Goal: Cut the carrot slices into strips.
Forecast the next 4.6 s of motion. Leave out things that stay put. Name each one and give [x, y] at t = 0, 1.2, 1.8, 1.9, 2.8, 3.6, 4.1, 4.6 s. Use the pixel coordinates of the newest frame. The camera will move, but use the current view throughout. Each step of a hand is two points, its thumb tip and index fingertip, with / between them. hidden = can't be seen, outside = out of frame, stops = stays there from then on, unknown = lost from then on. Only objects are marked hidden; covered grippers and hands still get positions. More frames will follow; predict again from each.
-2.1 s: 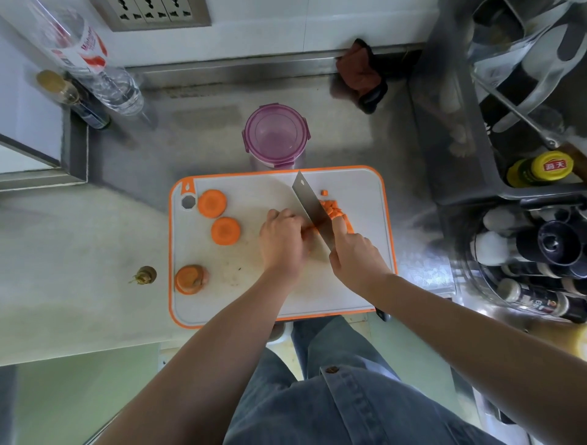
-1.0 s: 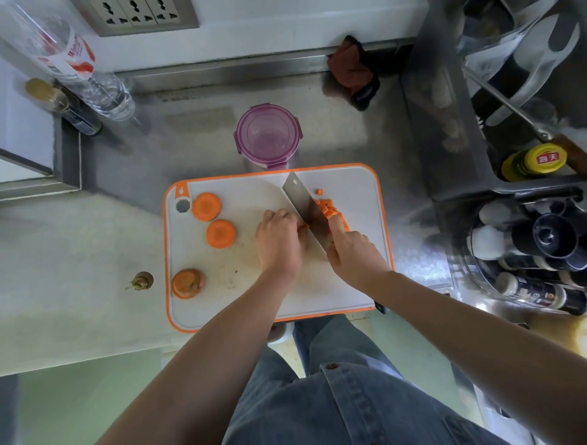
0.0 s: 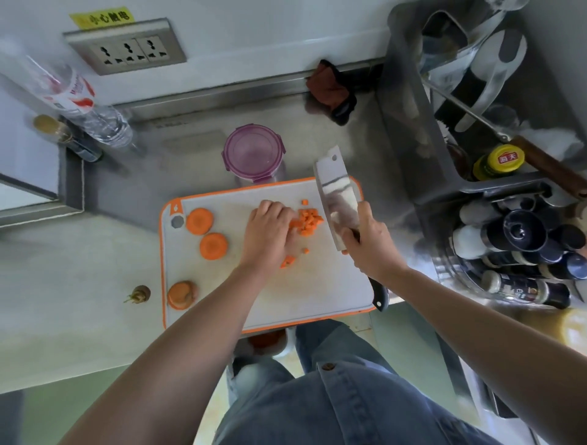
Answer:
steel cleaver with black handle: [339, 204] [313, 234] [295, 240] [294, 241] [290, 236] [288, 239] [285, 235] [276, 237]
bunch of carrot strips: [288, 248] [278, 249] [264, 252] [266, 253] [264, 251] [267, 251] stops
left hand: [292, 228]/[293, 222] [272, 262]/[267, 239] [251, 264]/[248, 251] [253, 262]/[252, 251] [237, 259]/[237, 253] [269, 265]/[260, 229] [271, 267]/[262, 238] [271, 264]/[262, 241]
right hand: [347, 225]/[352, 220] [324, 254]/[325, 247] [314, 265]/[311, 252] [312, 264]/[308, 249] [306, 259]/[304, 237] [303, 263]/[299, 242] [301, 258]/[298, 236] [291, 262]/[288, 238]

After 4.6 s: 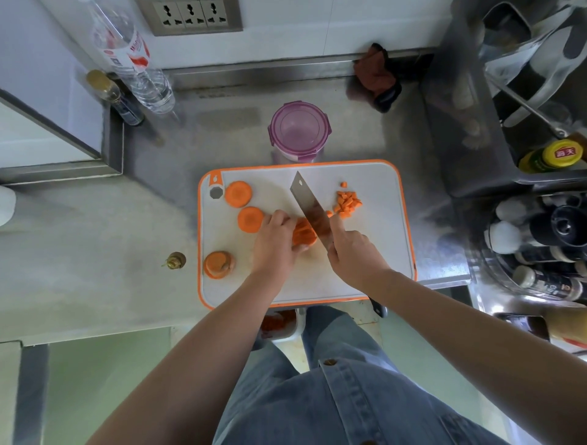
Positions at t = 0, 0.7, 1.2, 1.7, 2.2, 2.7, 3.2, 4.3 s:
steel cleaver with black handle: [316, 215] [318, 206] [310, 217] [305, 214] [307, 214] [305, 214] [299, 211] [297, 211]
left hand: [306, 242]/[298, 219] [306, 243]/[298, 216] [302, 242]/[297, 223] [303, 246]/[297, 227] [303, 246]/[297, 226] [301, 243]/[295, 227] [298, 244]/[295, 232] [296, 244]/[292, 234]
right hand: [330, 241]/[327, 217] [330, 234]/[331, 212] [325, 246]/[323, 215] [323, 250]/[319, 225] [327, 246]/[324, 225] [324, 245]/[320, 222] [319, 249]/[317, 224] [316, 247]/[313, 223]

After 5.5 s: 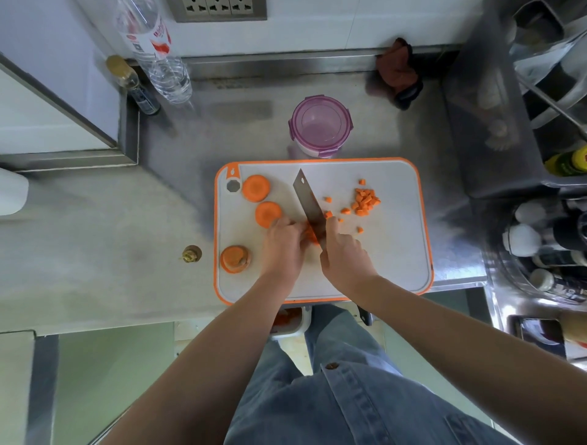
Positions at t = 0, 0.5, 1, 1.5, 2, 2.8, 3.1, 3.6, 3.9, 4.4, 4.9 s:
steel cleaver with black handle: [313, 209] [311, 208] [312, 212] [307, 213] [323, 216] [351, 218] [350, 221] [367, 224] [332, 219] [330, 212] [330, 212]
round carrot slice: [256, 188] [256, 188] [256, 188] [256, 188] [256, 188] [256, 188] [256, 188] [256, 188] [256, 188] [261, 188] [273, 213]
pile of diced carrot: [366, 201] [366, 201] [366, 201] [366, 201] [366, 201] [389, 203] [389, 204] [391, 203] [384, 203] stops
left hand: [307, 240]/[308, 237] [302, 239]/[305, 231] [301, 238]/[303, 237] [299, 236]/[300, 237] [290, 241]/[294, 236] [303, 249]/[301, 231] [293, 251]/[291, 235] [282, 247]/[282, 234] [256, 222]/[251, 205] [254, 201]/[265, 176] [274, 230]/[275, 200]
right hand: [331, 247]/[328, 222] [329, 245]/[329, 223] [328, 247]/[327, 221] [324, 247]/[322, 225] [335, 241]/[335, 222] [369, 241]/[365, 224] [364, 245]/[359, 230] [372, 246]/[372, 228] [334, 236]/[339, 225] [332, 233]/[337, 225] [331, 234]/[337, 220]

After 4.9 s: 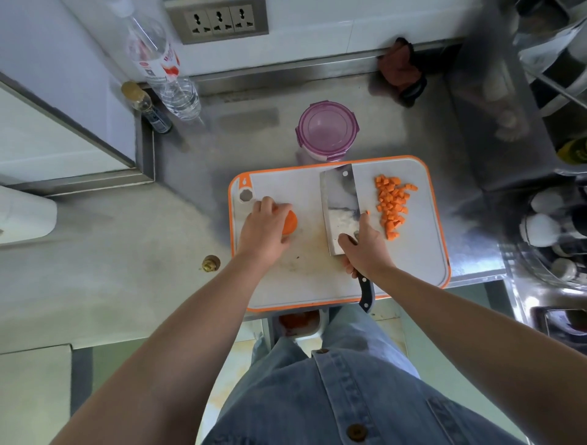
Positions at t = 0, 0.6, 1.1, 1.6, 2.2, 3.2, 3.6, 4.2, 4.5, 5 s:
steel cleaver with black handle: [341, 215] [359, 224] [358, 232] [365, 221] [358, 219] [360, 222] [354, 225] [348, 224] [341, 221] [351, 214]
round carrot slice: [286, 219] [341, 239] stops
round carrot slice: [288, 226] [341, 244] stops
left hand: [288, 236]/[287, 206] [336, 253]/[340, 222] [338, 244]/[327, 233] [336, 243]/[324, 236] [336, 245]/[324, 236] [343, 250]/[327, 239] [344, 244]/[327, 242] [342, 247]/[328, 245] stops
right hand: [344, 236]/[349, 221] [374, 248]/[375, 243] [377, 256]/[377, 246] [381, 245]/[382, 232] [386, 230]/[377, 217] [381, 241]/[384, 236] [375, 243]/[375, 235] [371, 244]/[367, 235] [366, 250]/[361, 236] [370, 238]/[369, 225]

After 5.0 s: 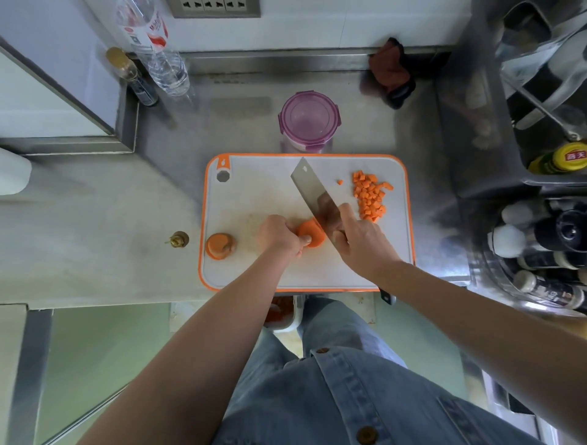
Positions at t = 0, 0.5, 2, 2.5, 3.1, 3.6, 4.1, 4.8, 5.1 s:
steel cleaver with black handle: [321, 204] [312, 212] [306, 212] [301, 211] [304, 206] [300, 214] [294, 215] [295, 211] [300, 218]
round carrot slice: [312, 232] [310, 233] [308, 235] [306, 236] [309, 236] [306, 240] stops
right hand: [337, 229]/[338, 217] [333, 241]/[328, 222] [329, 242]/[323, 229] [321, 245]/[319, 216] [324, 231]/[324, 223] [324, 243]/[317, 226] [320, 244]/[314, 218] [322, 235]/[319, 227] [324, 243]/[319, 219]

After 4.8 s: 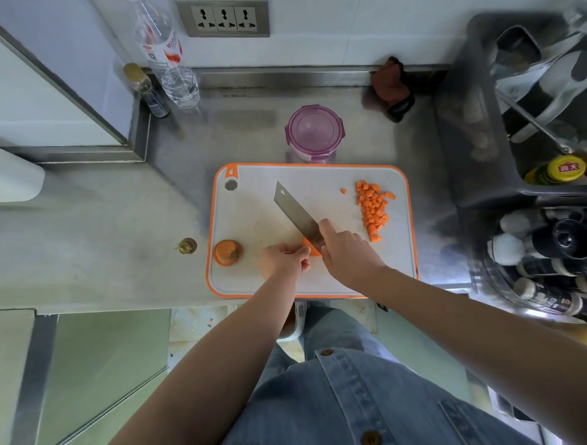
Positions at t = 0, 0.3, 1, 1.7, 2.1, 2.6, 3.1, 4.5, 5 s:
steel cleaver with black handle: [302, 218] [307, 225] [301, 224] [351, 200] [357, 210] [344, 212] [336, 209] [301, 215] [288, 216]
round carrot slice: [311, 248] [311, 249] [308, 247] [319, 238] [323, 240] [314, 237] [313, 238] [283, 235] [282, 236]
round carrot slice: [312, 250] [312, 252] [309, 250] [319, 242] [322, 244] [315, 241] [314, 241] [284, 239] [283, 239]
left hand: [310, 248]/[306, 253] [310, 250]/[306, 252] [310, 251]/[306, 251] [309, 237]/[299, 239] [308, 253]/[319, 235] [308, 247]/[307, 228] [302, 244]/[302, 228] [289, 247]/[277, 219] [283, 242]/[275, 229]
right hand: [328, 241]/[324, 234] [329, 250]/[325, 227] [323, 255]/[319, 230] [359, 223]/[361, 216] [362, 231]/[368, 225] [351, 233]/[353, 221] [344, 231]/[345, 223] [315, 240]/[318, 233] [309, 245]/[306, 235]

